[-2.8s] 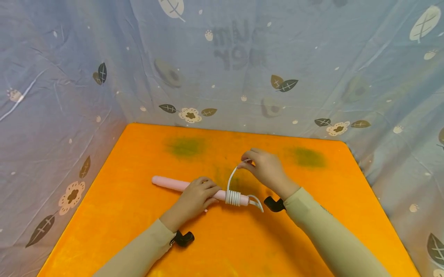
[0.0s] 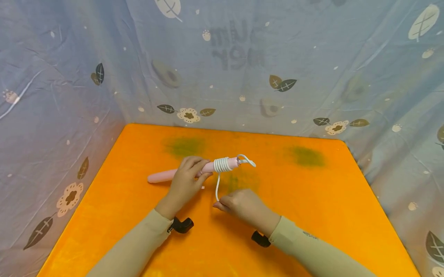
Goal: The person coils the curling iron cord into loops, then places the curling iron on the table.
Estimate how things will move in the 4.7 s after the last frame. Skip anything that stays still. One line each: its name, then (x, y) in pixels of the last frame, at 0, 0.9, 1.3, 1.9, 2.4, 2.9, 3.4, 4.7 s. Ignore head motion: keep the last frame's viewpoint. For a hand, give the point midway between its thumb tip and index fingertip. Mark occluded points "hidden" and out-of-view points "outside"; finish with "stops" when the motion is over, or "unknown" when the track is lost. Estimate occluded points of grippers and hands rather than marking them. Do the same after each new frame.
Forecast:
pink curling iron with white cord: (197, 170) (201, 185) (203, 189) (206, 194) (205, 193) (205, 188) (202, 177) (198, 172)
left hand: (211, 169) (218, 188) (220, 193) (221, 199) (220, 198) (218, 191) (214, 178) (213, 172)
right hand: (224, 209) (224, 192) (229, 186) (235, 186) (237, 181) (230, 181) (226, 186) (230, 201)

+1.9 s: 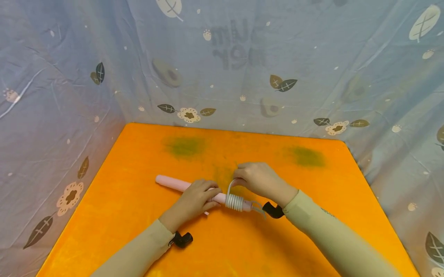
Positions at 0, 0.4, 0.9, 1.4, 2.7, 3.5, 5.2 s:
pink curling iron with white cord: (206, 194) (205, 192) (205, 187) (202, 177) (198, 172) (207, 190) (204, 175)
left hand: (221, 199) (221, 198) (218, 191) (214, 178) (214, 172) (223, 196) (219, 175)
right hand: (235, 186) (237, 180) (231, 180) (226, 185) (230, 201) (230, 189) (224, 184)

